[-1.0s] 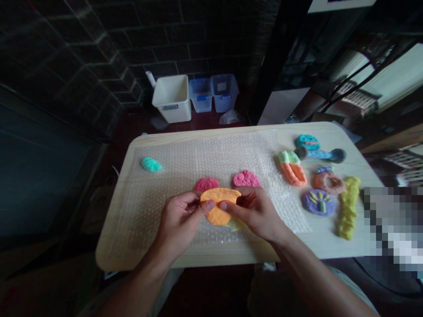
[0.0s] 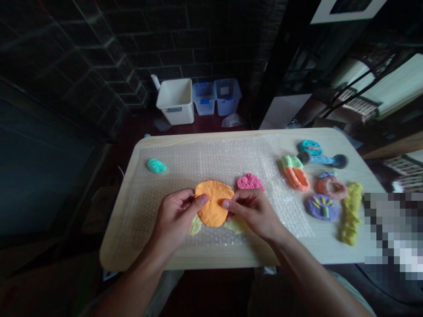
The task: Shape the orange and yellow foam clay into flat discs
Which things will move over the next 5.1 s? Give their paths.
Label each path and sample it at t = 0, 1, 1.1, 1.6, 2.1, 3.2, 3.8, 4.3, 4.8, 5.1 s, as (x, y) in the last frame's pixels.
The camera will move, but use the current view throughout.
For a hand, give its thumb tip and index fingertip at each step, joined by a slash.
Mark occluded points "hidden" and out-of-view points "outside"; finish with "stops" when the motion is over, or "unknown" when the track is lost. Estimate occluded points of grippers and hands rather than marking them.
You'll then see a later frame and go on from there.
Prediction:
orange foam clay disc: (214, 202) (222, 205) (222, 205) (221, 208) (226, 201) (223, 213) (223, 221) (217, 220) (215, 219) (219, 215)
left hand: (211, 195)/(211, 199) (225, 207)/(224, 197) (227, 209)/(225, 199) (213, 197)/(218, 199) (216, 196)/(218, 198) (221, 207)/(224, 204) (218, 207)/(221, 209) (214, 210)/(219, 208) (211, 208)/(209, 205) (210, 200)/(210, 197)
right hand: (222, 207)/(223, 211) (224, 199)/(220, 206) (225, 196)/(222, 209) (219, 213)/(216, 210) (221, 200)/(222, 196) (227, 207)/(221, 206) (223, 212)/(218, 209) (216, 219)/(214, 207) (209, 229)/(218, 216) (216, 222)/(221, 207)

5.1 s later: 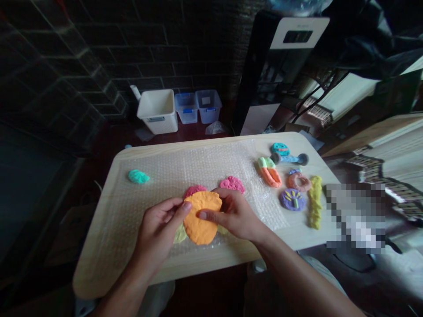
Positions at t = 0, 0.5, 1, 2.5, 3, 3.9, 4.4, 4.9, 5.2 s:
orange foam clay disc: (202, 217) (200, 205) (205, 206) (206, 216) (201, 214) (206, 207) (195, 221) (186, 215) (199, 207)
left hand: (192, 204)/(194, 201) (189, 193)/(191, 194) (194, 197)/(195, 194) (201, 203)/(202, 196) (201, 201)/(204, 193) (196, 181)/(203, 191) (188, 191)/(192, 210) (177, 192)/(182, 207) (197, 203)/(200, 195)
right hand: (198, 223)/(203, 209) (203, 216)/(200, 200) (204, 203)/(203, 206) (205, 213)/(208, 209) (207, 210)/(208, 207) (205, 193)/(209, 201) (194, 200)/(207, 223) (177, 206)/(186, 212) (195, 195)/(197, 200)

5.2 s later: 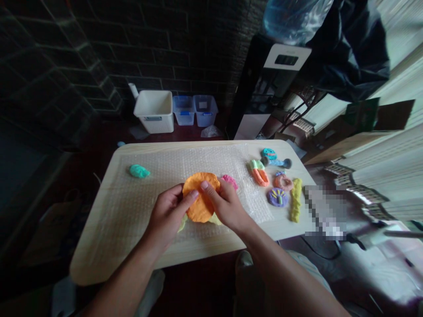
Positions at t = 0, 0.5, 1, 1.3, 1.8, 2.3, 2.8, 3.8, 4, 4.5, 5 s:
orange foam clay disc: (201, 196) (204, 196) (200, 197) (200, 195) (195, 192) (203, 189) (198, 206) (211, 221) (214, 226) (206, 230) (219, 237)
left hand: (200, 192)/(201, 187) (204, 193)/(204, 184) (199, 191)/(199, 185) (196, 187)/(197, 191) (186, 181)/(190, 189) (199, 179)/(199, 194) (202, 202)/(203, 199) (212, 231)/(213, 224) (211, 230)/(212, 223) (198, 230)/(197, 242) (214, 237)/(207, 248)
right hand: (199, 185)/(199, 191) (201, 192)/(205, 194) (199, 194)/(202, 197) (207, 185)/(206, 199) (203, 184)/(204, 196) (199, 184)/(202, 197) (197, 201)/(200, 215) (212, 219)/(212, 231) (216, 226)/(219, 239) (209, 233)/(212, 249) (222, 234)/(216, 210)

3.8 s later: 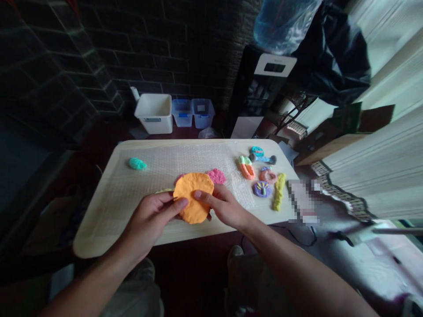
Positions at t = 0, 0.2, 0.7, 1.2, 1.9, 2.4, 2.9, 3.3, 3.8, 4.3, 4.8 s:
orange foam clay disc: (194, 196) (195, 200) (188, 201) (199, 209) (210, 216) (207, 213) (205, 212) (204, 214) (201, 215) (204, 221) (203, 224)
left hand: (193, 202)/(196, 200) (192, 202)/(195, 200) (181, 200)/(180, 212) (195, 209)/(190, 219) (202, 207)/(203, 217) (197, 209)/(199, 216) (198, 205)/(199, 210) (199, 201)/(199, 201) (199, 198)/(196, 201) (202, 202)/(204, 199) (200, 204)/(201, 204)
right hand: (193, 193)/(195, 207) (195, 197)/(199, 212) (188, 201)/(193, 218) (199, 202)/(198, 188) (208, 207)/(205, 208) (204, 210)/(202, 210) (201, 207)/(200, 201) (201, 210)/(202, 203) (203, 210)/(205, 201) (207, 201)/(202, 205) (204, 207)/(199, 203)

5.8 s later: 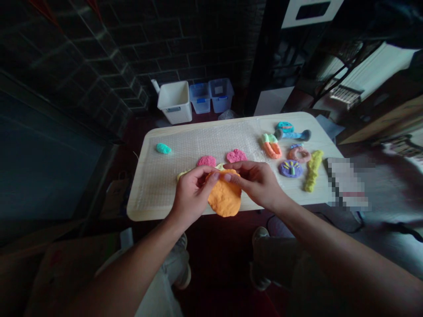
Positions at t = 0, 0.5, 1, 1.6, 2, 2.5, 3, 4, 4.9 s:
right hand: (224, 176)/(221, 175) (219, 183)/(221, 181) (221, 179)/(225, 186) (225, 177)/(224, 178) (227, 181)/(224, 183) (220, 184)/(220, 177) (225, 185)/(224, 183) (219, 178)/(222, 187) (221, 170)/(226, 182)

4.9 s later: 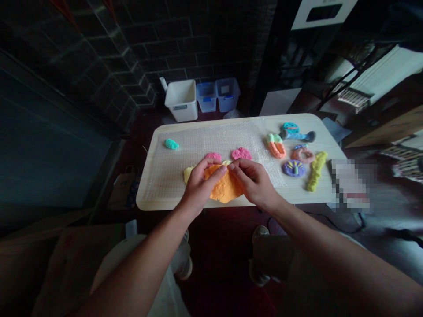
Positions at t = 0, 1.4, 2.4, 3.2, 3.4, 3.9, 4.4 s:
orange foam clay disc: (223, 183) (226, 163) (221, 169) (216, 183) (218, 187) (216, 185) (217, 192)
left hand: (227, 168)/(224, 167) (226, 173)/(225, 171) (228, 169)/(226, 165) (223, 169)/(221, 172) (226, 175)/(225, 174) (220, 169)/(218, 174) (219, 168)/(218, 180)
right hand: (229, 164)/(232, 176) (223, 177)/(225, 176) (226, 170)/(228, 181) (219, 186)/(225, 193) (220, 187)/(231, 195) (221, 184)/(228, 192) (217, 187)/(221, 196)

